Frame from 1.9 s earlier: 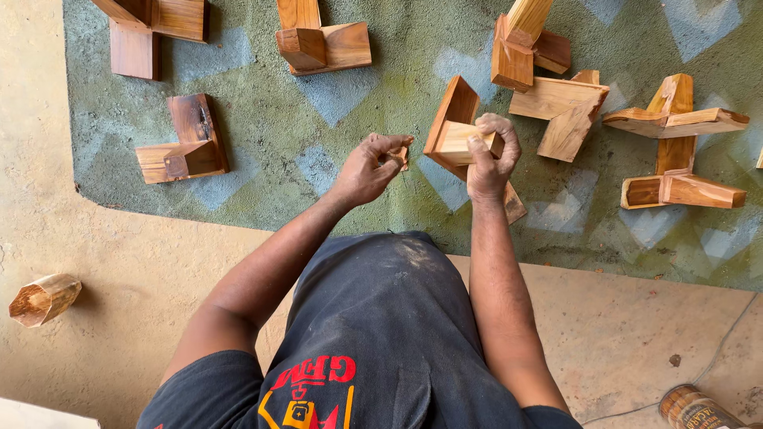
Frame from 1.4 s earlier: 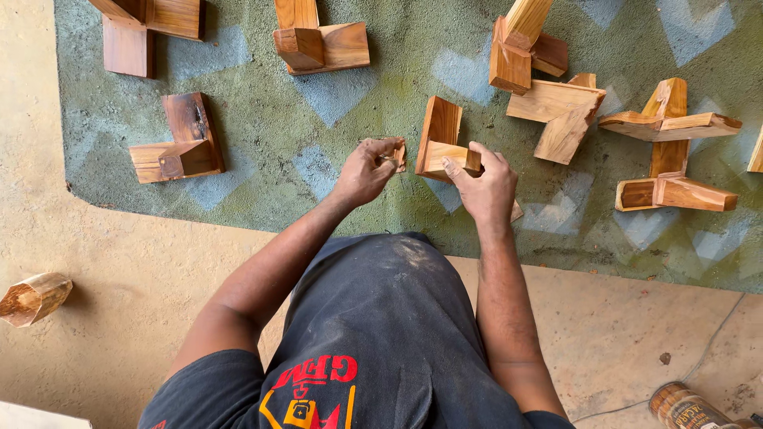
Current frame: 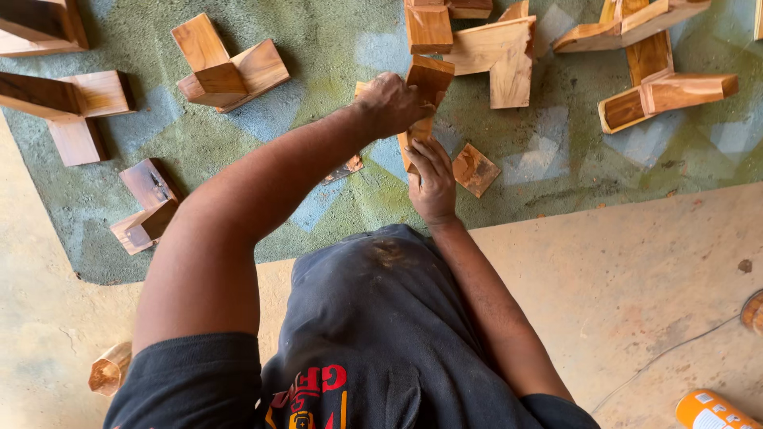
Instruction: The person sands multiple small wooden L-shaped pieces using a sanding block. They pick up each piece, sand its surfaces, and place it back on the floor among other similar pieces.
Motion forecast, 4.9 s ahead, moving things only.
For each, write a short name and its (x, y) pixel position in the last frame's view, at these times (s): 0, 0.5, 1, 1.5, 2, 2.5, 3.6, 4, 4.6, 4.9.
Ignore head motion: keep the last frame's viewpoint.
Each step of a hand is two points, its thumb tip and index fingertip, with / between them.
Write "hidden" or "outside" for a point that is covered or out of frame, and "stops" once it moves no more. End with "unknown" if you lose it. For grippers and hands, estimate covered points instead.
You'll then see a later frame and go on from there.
wooden L-shaped corner piece with a pale tapered leg: (417, 107) (416, 109) (416, 110) (415, 109) (417, 112) (416, 113) (416, 105) (424, 97) (431, 91) (435, 89)
left hand: (414, 115)/(434, 106) (389, 113)/(420, 106) (403, 110)/(426, 108) (393, 113)/(414, 107) (409, 115)/(425, 115) (404, 117)/(426, 108) (371, 127)/(390, 106) (373, 177)/(364, 128) (395, 142)/(398, 98) (417, 111)/(431, 69)
right hand: (410, 158)/(406, 140) (411, 163)/(404, 141) (409, 163)/(403, 143) (411, 165)/(403, 143) (409, 164)/(402, 143) (409, 164)/(402, 144) (414, 161)/(410, 140) (427, 156)/(425, 134) (434, 149)/(436, 122) (436, 147)/(441, 118)

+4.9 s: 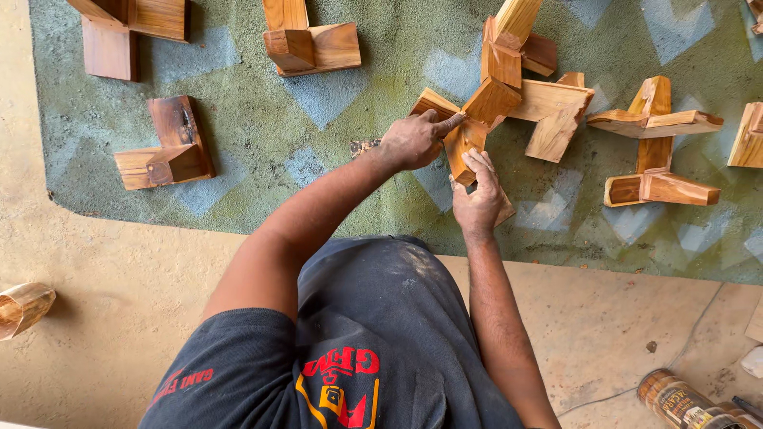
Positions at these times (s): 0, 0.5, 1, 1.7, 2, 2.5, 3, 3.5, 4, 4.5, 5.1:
left hand: (446, 139)/(471, 106) (443, 132)/(465, 119) (439, 156)/(465, 119) (434, 168)/(451, 143) (436, 166)/(453, 130) (443, 174)/(450, 122) (449, 168)/(452, 121) (447, 169)/(453, 127) (451, 132)/(473, 126) (427, 163)/(445, 134) (372, 162)/(368, 129)
right hand: (451, 177)/(466, 152) (449, 180)/(463, 154) (447, 181)/(461, 156) (450, 177)/(464, 152) (449, 176)/(463, 152) (450, 176)/(466, 151) (450, 175)/(465, 149) (451, 173)/(466, 147) (440, 182)/(449, 160) (440, 181)/(448, 162) (482, 174)/(496, 158)

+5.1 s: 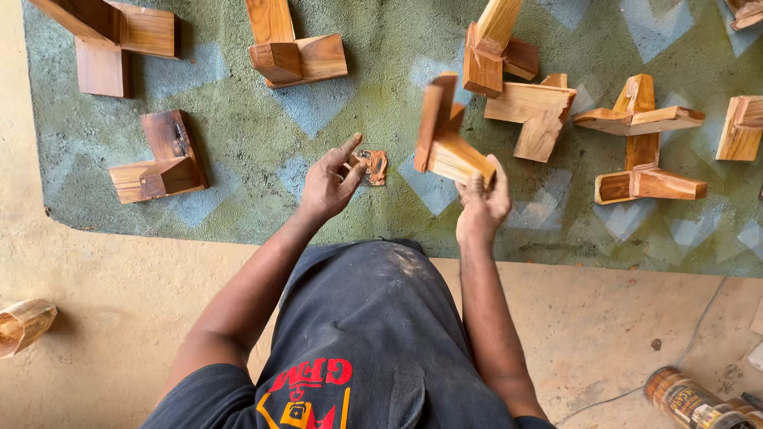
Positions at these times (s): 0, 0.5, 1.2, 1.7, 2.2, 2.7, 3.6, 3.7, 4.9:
wooden L-shaped corner piece with a pale tapered leg: (448, 137) (466, 142) (460, 145) (457, 140) (440, 135) (461, 61) (429, 129) (459, 151) (581, 78)
left hand: (365, 168)/(359, 136) (408, 170)/(422, 149) (421, 172)/(447, 146) (414, 166)/(446, 140) (404, 180)/(420, 149) (368, 196)/(366, 167) (351, 199)/(346, 170) (355, 199)/(351, 170) (367, 202)/(359, 173)
right hand: (474, 176)/(487, 160) (493, 180)/(490, 173) (466, 180)/(470, 168) (459, 178)/(465, 164) (453, 177)/(460, 164) (471, 96)/(485, 86) (450, 154)/(442, 152) (481, 181)/(478, 176) (447, 192)/(472, 169)

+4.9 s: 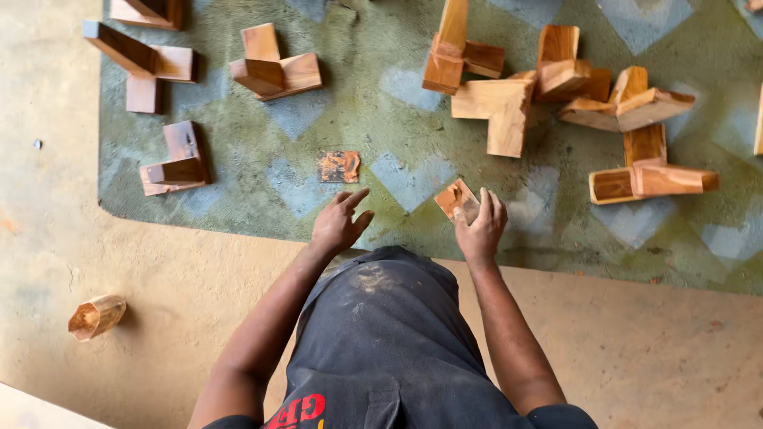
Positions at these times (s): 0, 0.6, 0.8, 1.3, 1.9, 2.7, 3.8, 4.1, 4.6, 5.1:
orange-brown wooden L-shaped corner piece with a leg: (269, 69) (269, 69) (269, 69) (269, 69) (269, 69) (269, 69) (329, 104) (347, 161) (345, 159) (340, 157)
left hand: (373, 213)/(367, 186) (428, 223)/(436, 188) (427, 227)/(430, 203) (399, 202)/(392, 203) (340, 191)/(339, 195) (323, 205)/(326, 207) (307, 190)/(312, 190) (324, 186)/(326, 170) (338, 159)/(343, 149) (321, 191)/(333, 171)
right hand: (456, 205)/(480, 181) (433, 214)/(464, 192) (432, 214)/(463, 194) (452, 218)/(475, 193) (338, 130)/(346, 107) (30, 285)/outside (323, 137)/(329, 101) (349, 194)/(355, 156) (342, 192)/(345, 153) (341, 189)/(345, 153)

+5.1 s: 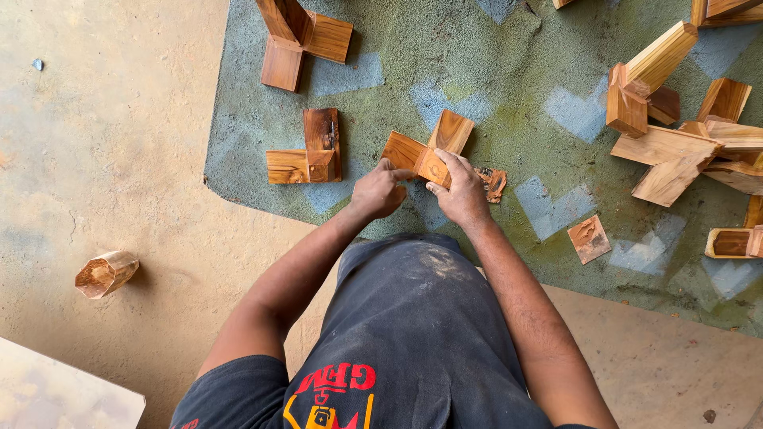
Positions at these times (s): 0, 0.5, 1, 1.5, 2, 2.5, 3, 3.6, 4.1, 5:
orange-brown wooden L-shaped corner piece with a leg: (430, 154) (429, 154) (424, 141) (427, 145) (426, 147) (422, 143) (422, 140) (424, 140) (425, 138) (423, 117)
left hand: (403, 186)/(416, 165) (395, 188)/(410, 178) (403, 161)/(414, 138) (445, 128)/(448, 118) (434, 138)/(438, 128) (395, 150)/(416, 149) (399, 150)/(417, 145) (431, 169)/(415, 136) (429, 170)/(413, 138) (414, 154)/(409, 126)
right hand: (426, 187)/(438, 151) (416, 183)/(449, 141) (444, 155)/(457, 122) (436, 153)/(451, 117) (434, 158)/(449, 124) (433, 154)/(449, 120) (432, 152)/(447, 118) (431, 153)/(448, 120) (431, 151)/(448, 119) (403, 132)/(433, 102)

